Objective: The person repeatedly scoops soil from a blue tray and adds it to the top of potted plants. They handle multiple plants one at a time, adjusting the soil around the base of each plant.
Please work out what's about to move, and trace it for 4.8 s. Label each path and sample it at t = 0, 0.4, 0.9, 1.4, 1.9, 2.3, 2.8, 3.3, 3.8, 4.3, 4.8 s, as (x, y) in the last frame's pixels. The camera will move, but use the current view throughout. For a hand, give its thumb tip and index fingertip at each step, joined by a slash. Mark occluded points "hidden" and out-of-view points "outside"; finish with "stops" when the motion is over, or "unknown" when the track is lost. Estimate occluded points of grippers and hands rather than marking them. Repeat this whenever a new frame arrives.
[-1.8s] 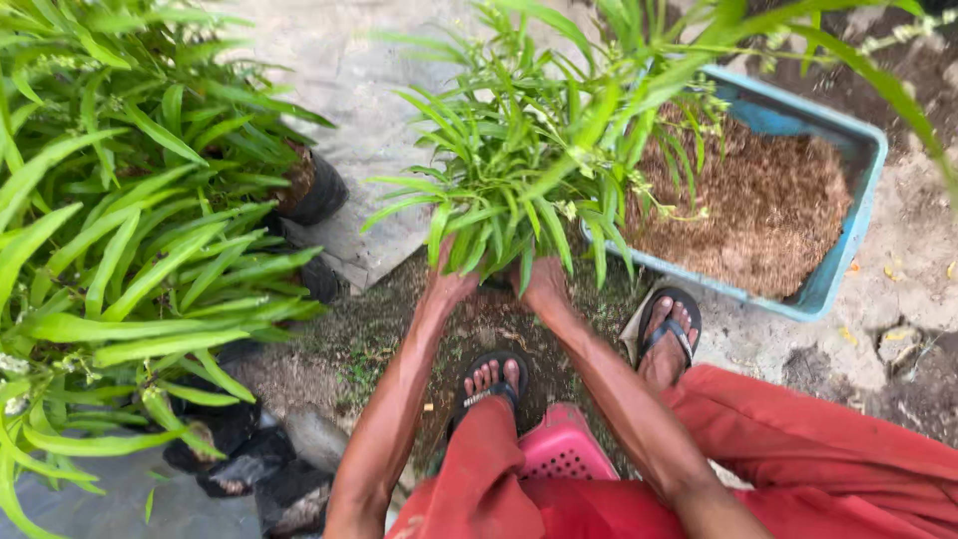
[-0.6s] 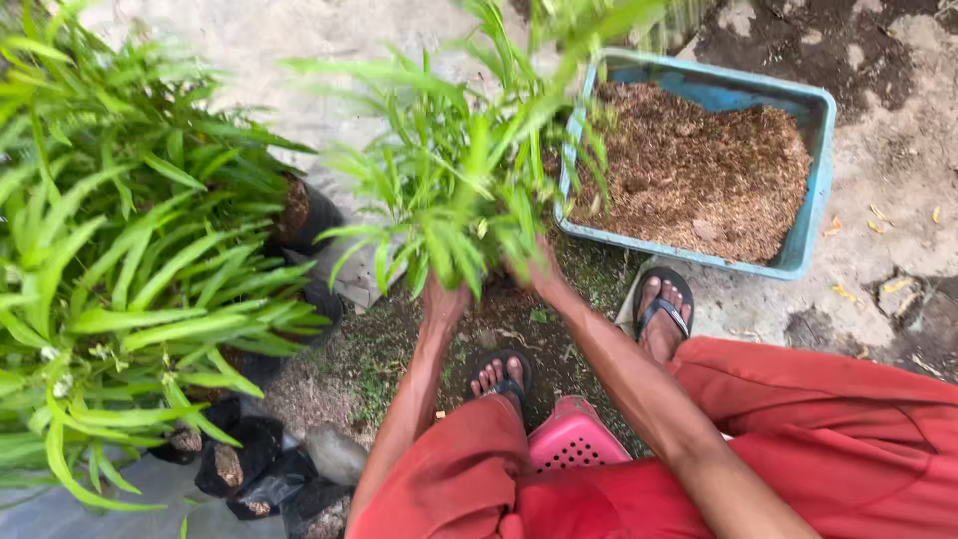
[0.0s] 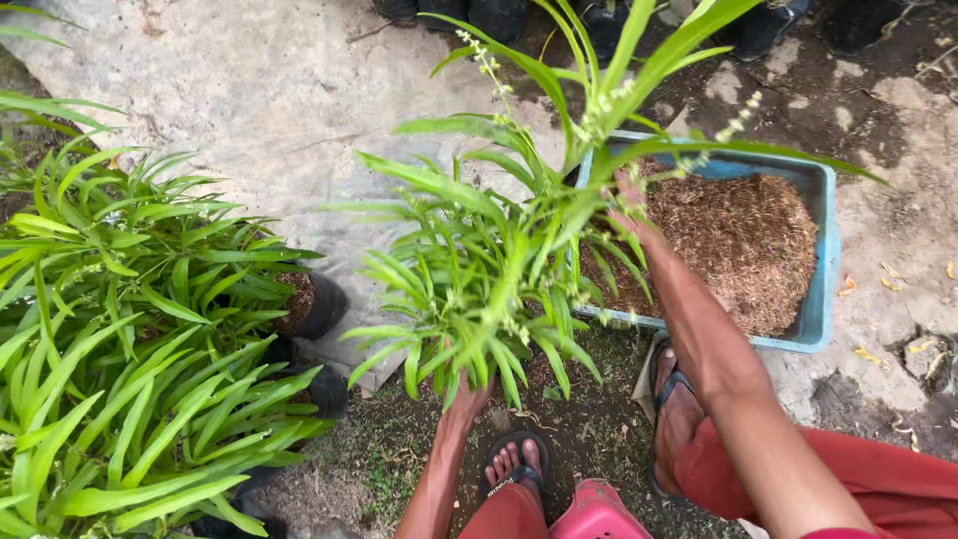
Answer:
leafy plant in black polybag: (486, 292) (496, 332) (476, 314) (471, 301) (479, 304) (464, 295) (448, 298) (470, 253) (465, 252) (449, 251) (444, 255)
left hand: (493, 348)/(486, 328) (504, 403)/(490, 394) (502, 379)/(492, 392) (493, 375)/(471, 341) (492, 375)/(478, 345) (468, 348)/(463, 329) (466, 348)/(460, 330) (469, 305)/(468, 289) (465, 303)/(459, 282) (477, 302)/(458, 282) (472, 302)/(456, 277)
right hand: (593, 200)/(599, 196) (591, 248)/(593, 244) (605, 250)/(602, 248) (518, 311)/(516, 307) (515, 336)/(510, 321) (497, 373)/(510, 383) (510, 323)/(513, 314) (602, 237)/(609, 243) (574, 294)/(588, 264) (576, 238)/(570, 245) (499, 319)/(487, 305)

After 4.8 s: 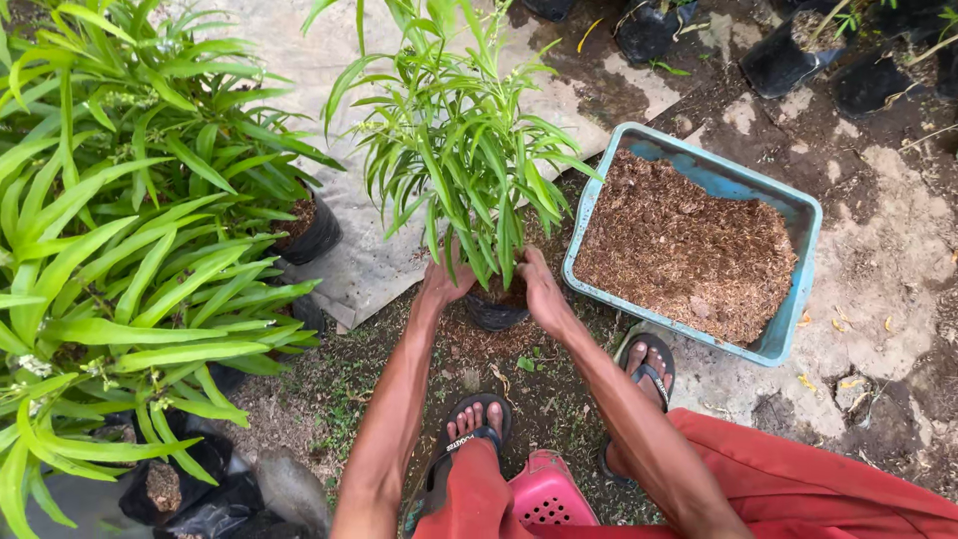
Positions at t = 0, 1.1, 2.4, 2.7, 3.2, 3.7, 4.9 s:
leafy plant in black polybag: (476, 202) (485, 270) (464, 272) (497, 253) (513, 254) (529, 252) (520, 237)
left hand: (490, 257)/(477, 230) (482, 316)/(471, 296) (513, 332)/(502, 307) (517, 331)/(505, 307) (519, 325)/(505, 301) (520, 318)/(508, 289) (487, 273)/(489, 239)
right hand: (521, 273)/(511, 258) (570, 284)/(573, 288) (592, 273)/(597, 255) (590, 282)/(589, 254) (595, 267)/(578, 260) (619, 233)/(606, 231) (520, 303)/(522, 275)

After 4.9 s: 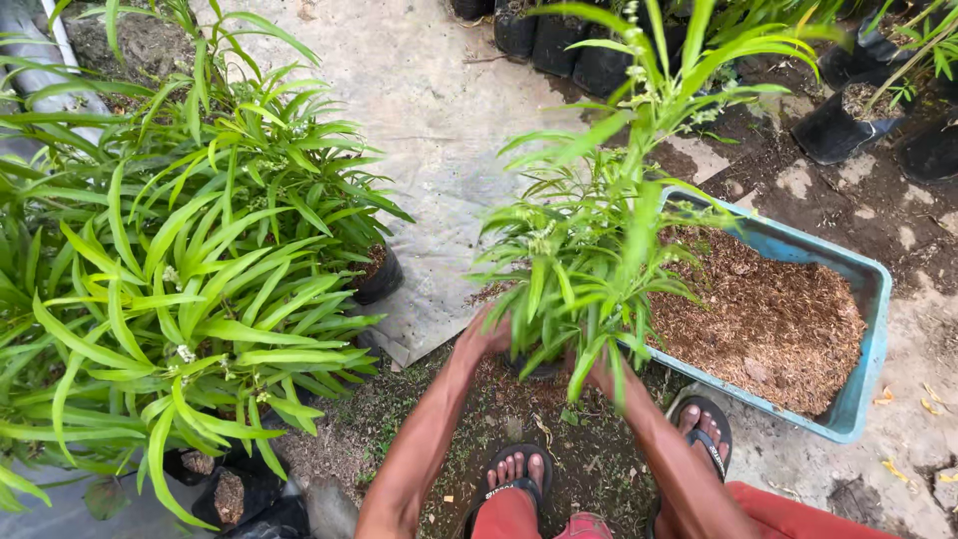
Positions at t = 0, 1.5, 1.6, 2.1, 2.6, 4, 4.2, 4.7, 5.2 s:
leafy plant in black polybag: (569, 284) (494, 300) (514, 263) (499, 262) (540, 262) (593, 322) (577, 281) (561, 281) (563, 267)
left hand: (534, 316)/(539, 285) (513, 343)/(505, 345) (516, 334)/(506, 343) (533, 334)/(538, 341) (526, 346)/(528, 363) (554, 349)/(553, 325) (557, 356)/(550, 343) (548, 363)/(537, 335) (552, 353)/(538, 311)
right hand: (566, 349)/(569, 322) (567, 333)/(584, 309) (564, 342)/(585, 320) (569, 316)/(591, 283) (564, 331)/(590, 320) (580, 324)/(590, 312) (601, 319)/(610, 309) (673, 307)/(666, 305) (639, 317)/(640, 306)

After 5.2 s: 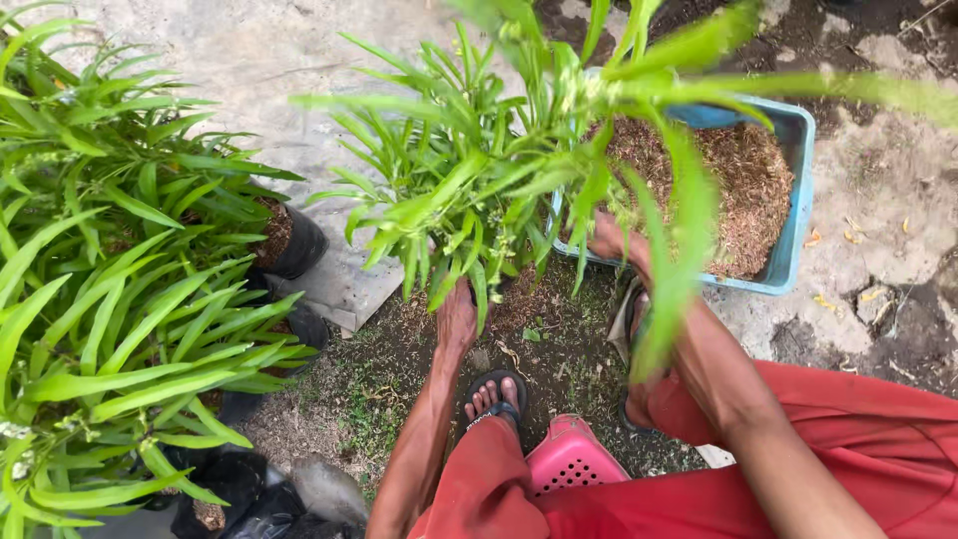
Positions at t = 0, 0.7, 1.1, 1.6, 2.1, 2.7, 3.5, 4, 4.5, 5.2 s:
leafy plant in black polybag: (479, 195) (543, 235) (535, 230) (484, 199) (489, 210) (460, 244) (458, 196) (454, 173) (444, 182) (462, 211)
left hand: (490, 287)/(465, 248) (493, 290)/(471, 248) (487, 285)/(484, 254) (494, 292)/(469, 246) (486, 284)/(477, 249) (465, 281)/(461, 260) (467, 248)/(459, 223) (460, 234)/(454, 216) (464, 235)/(452, 212) (468, 249)/(454, 225)
right hand: (572, 225)/(572, 212) (566, 195)/(567, 190) (544, 204)/(546, 199) (495, 195)/(493, 190) (506, 257)/(514, 262) (511, 219)/(506, 216) (588, 234)/(582, 219) (595, 185)/(585, 176) (511, 240)/(502, 216) (521, 260)/(520, 226)

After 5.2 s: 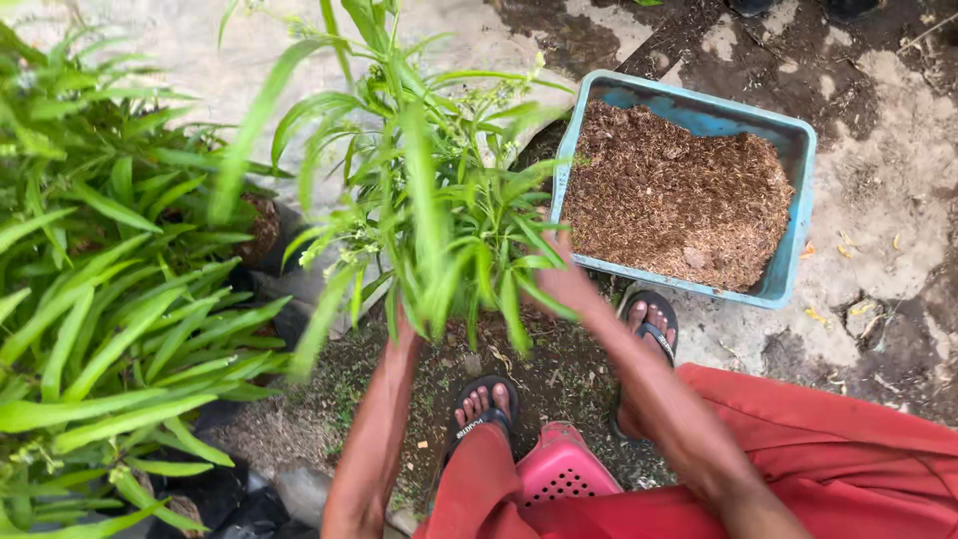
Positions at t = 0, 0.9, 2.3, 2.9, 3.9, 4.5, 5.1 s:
leafy plant in black polybag: (457, 232) (439, 209) (463, 254) (442, 272) (408, 237) (405, 243) (213, 280)
left hand: (461, 271)/(448, 245) (464, 256)/(449, 226) (448, 265)/(438, 246) (446, 295)/(433, 279) (415, 310)/(401, 299) (425, 360)/(430, 359) (406, 369)/(409, 365)
right hand: (515, 285)/(515, 250) (501, 269)/(502, 251) (502, 227)/(497, 216) (507, 260)/(500, 259) (524, 267)/(537, 278) (487, 285)/(485, 292) (345, 305)/(345, 318)

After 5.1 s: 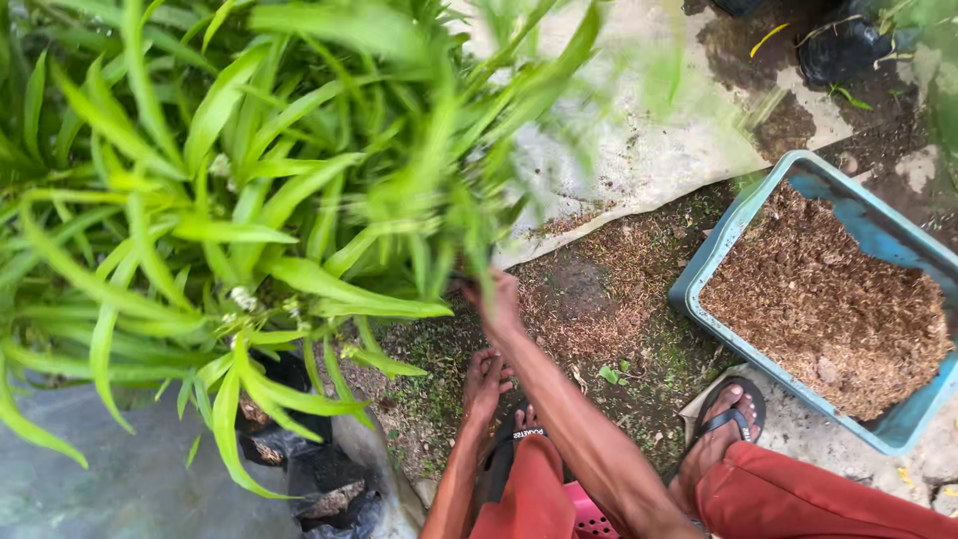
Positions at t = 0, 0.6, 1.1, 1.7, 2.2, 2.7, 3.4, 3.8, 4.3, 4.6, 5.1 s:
leafy plant in black polybag: (427, 210) (475, 213) (451, 253) hidden hidden hidden hidden hidden hidden hidden hidden
left hand: (499, 355)/(498, 351) (536, 363)/(536, 362) (742, 383)/(731, 343) (871, 391)/(857, 360) outside outside outside outside outside outside/(944, 164) (927, 151)/(873, 149)
right hand: (481, 273)/(476, 286) (500, 275)/(504, 296) (838, 404)/(867, 387) outside outside outside outside outside outside outside outside

